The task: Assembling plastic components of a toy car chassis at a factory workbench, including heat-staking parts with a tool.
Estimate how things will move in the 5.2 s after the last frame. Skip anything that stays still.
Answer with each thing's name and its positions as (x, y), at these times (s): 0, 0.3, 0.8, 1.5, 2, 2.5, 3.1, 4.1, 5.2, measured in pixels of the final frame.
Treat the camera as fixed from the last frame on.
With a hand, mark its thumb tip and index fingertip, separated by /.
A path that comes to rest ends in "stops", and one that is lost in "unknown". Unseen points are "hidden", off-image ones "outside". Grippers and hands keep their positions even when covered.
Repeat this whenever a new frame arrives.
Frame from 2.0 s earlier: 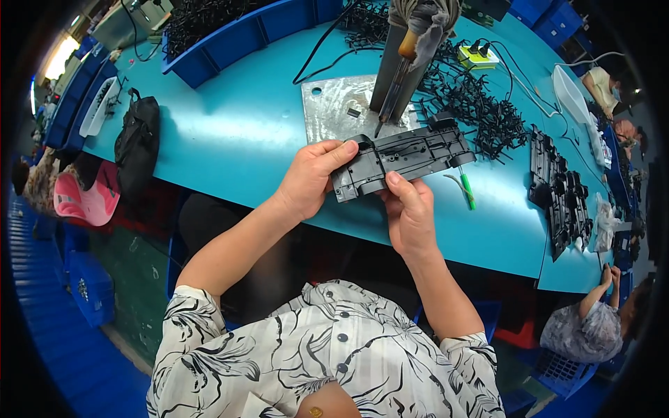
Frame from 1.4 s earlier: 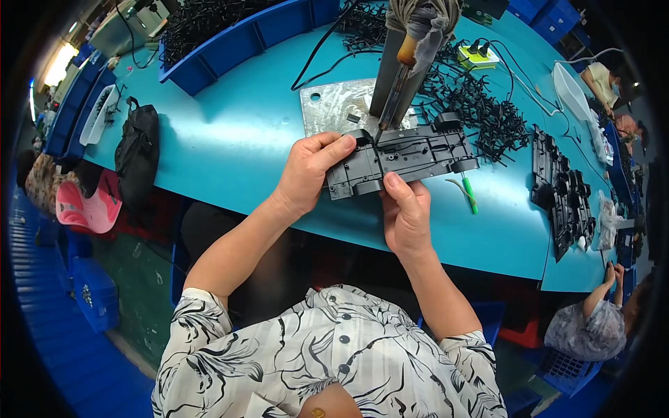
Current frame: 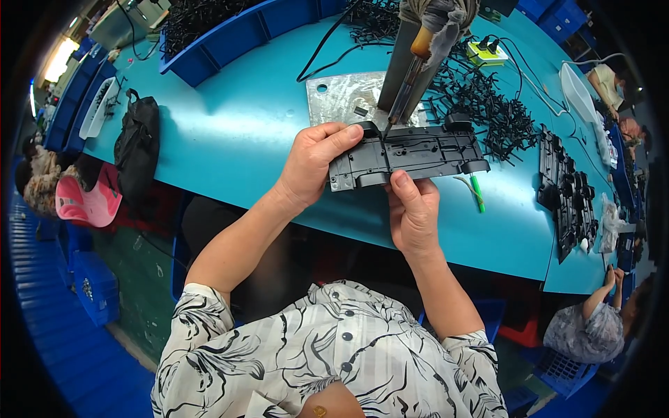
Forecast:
black plastic toy car chassis: (408, 154) (409, 154) (408, 152) (400, 145) (400, 143) (398, 143) (398, 143) (398, 142) (402, 132)
left hand: (357, 128)/(366, 140) (358, 128)/(366, 140) (358, 128)/(365, 142) (349, 122)/(359, 135) (348, 118)/(357, 131) (347, 117)/(355, 133) (345, 117)/(358, 129) (346, 116)/(359, 130) (352, 112)/(362, 124)
right hand: (399, 172)/(394, 159) (400, 171)/(395, 158) (401, 172)/(394, 160) (399, 163)/(390, 152) (397, 160)/(388, 150) (396, 159)/(387, 150) (394, 157)/(388, 149) (394, 157)/(388, 148) (407, 148)/(387, 147)

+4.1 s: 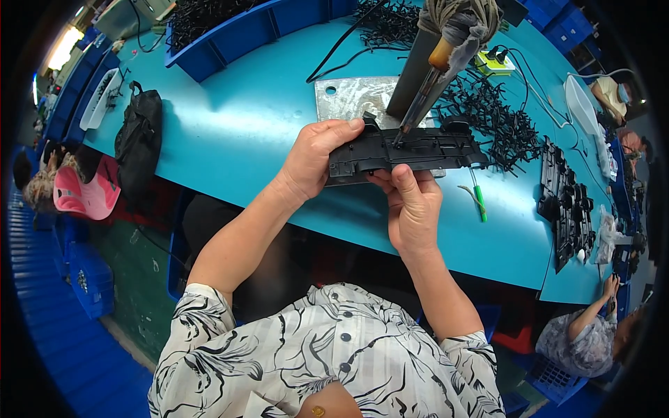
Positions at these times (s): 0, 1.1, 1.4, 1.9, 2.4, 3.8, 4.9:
black plastic toy car chassis: (406, 149) (409, 140) (409, 140) (409, 137) (407, 144) (408, 144) (417, 183)
left hand: (354, 120)/(367, 135) (361, 116)/(369, 128) (359, 114)/(369, 128) (359, 110)/(369, 126) (360, 119)/(366, 135) (358, 120)/(366, 137) (384, 170)/(390, 174)
right hand: (401, 164)/(395, 155) (414, 156)/(395, 153) (415, 154)/(394, 152) (414, 151)/(394, 149) (410, 159)/(393, 159) (411, 161)/(393, 161) (408, 196)/(402, 182)

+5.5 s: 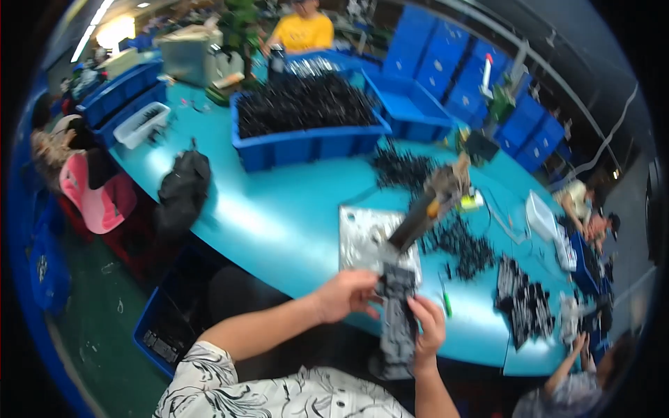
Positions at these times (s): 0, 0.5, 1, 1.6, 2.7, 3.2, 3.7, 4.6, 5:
black plastic toy car chassis: (397, 320) (379, 320) (378, 322) (376, 325) (373, 317) (376, 317) (371, 317) (379, 323) (380, 320)
left hand: (375, 276)/(386, 278) (382, 296)/(391, 294) (382, 306)/(384, 292) (374, 299)/(376, 295) (373, 302)/(375, 295) (373, 305)/(375, 300) (372, 299)/(374, 293) (374, 291)/(379, 273) (373, 285)/(377, 283)
right hand: (412, 316)/(411, 302) (414, 310)/(415, 298) (408, 304)/(408, 302) (401, 309)/(403, 306) (398, 309)/(395, 301) (398, 309)/(395, 302) (389, 311)/(397, 304) (409, 303)/(386, 296) (410, 295)/(397, 292)

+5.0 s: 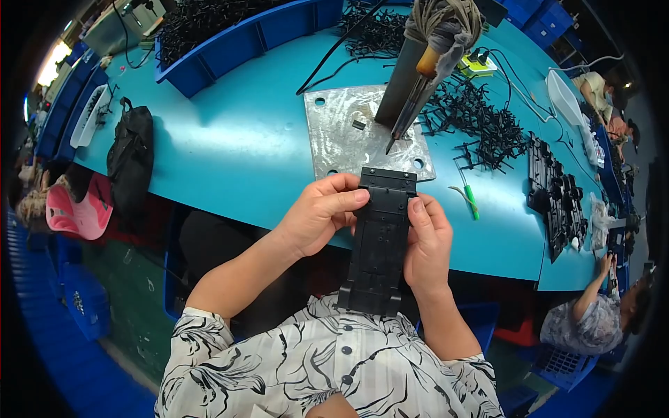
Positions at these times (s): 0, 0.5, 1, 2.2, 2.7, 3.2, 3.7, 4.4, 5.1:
black plastic toy car chassis: (380, 239) (380, 233) (377, 233) (378, 226) stops
left hand: (362, 192)/(369, 187) (364, 186)/(372, 180) (364, 181)/(371, 176) (367, 179)/(371, 161) (367, 176)/(371, 168) (368, 167)/(375, 160) (369, 155)/(377, 156) stops
right hand: (417, 200)/(400, 195) (416, 197)/(406, 189) (414, 197)/(420, 170) (417, 191)/(425, 165) (415, 192)/(422, 167) (416, 186)/(422, 163) (421, 181)/(424, 160) stops

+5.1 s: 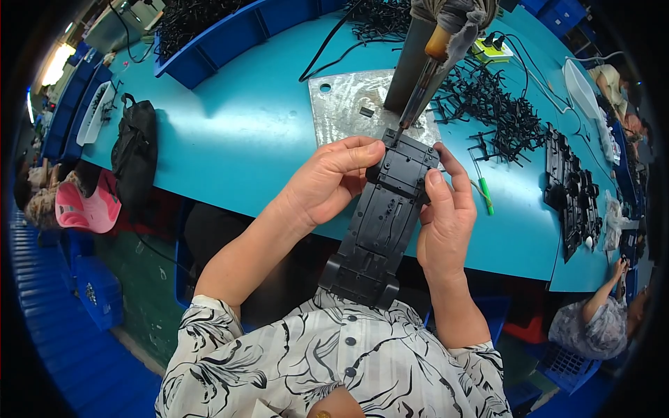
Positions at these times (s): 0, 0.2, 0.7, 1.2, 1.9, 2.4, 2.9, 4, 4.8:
black plastic toy car chassis: (385, 217) (384, 218) (384, 220) (383, 219) (382, 220) (381, 220) (382, 220) (374, 217) (367, 214)
right hand: (434, 172)/(437, 150) (435, 170)/(437, 149) (435, 170)/(437, 150) (435, 169)/(437, 148) (436, 172)/(437, 151) (436, 171)/(437, 151) (435, 171)/(437, 151) (426, 171)/(412, 162) (420, 162)/(400, 159)

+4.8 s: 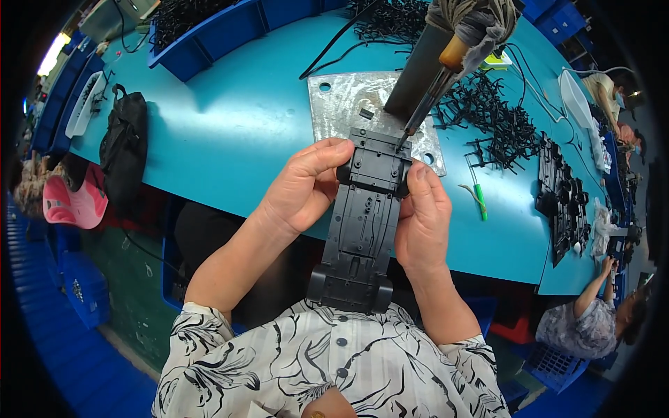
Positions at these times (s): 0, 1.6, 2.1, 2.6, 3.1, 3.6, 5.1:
black plastic toy car chassis: (366, 218) (366, 220) (365, 221) (366, 220) (367, 221) (366, 220) (361, 242)
left hand: (345, 143)/(356, 145) (347, 137)/(359, 144) (345, 137)/(360, 144) (345, 139)/(361, 145) (345, 139)/(358, 144) (344, 138)/(357, 144) (362, 188)/(367, 184)
right hand: (420, 167)/(400, 164) (421, 162)/(405, 164) (419, 162)/(404, 164) (420, 163)/(405, 167) (418, 163)/(404, 168) (417, 163)/(406, 167) (415, 190)/(409, 195)

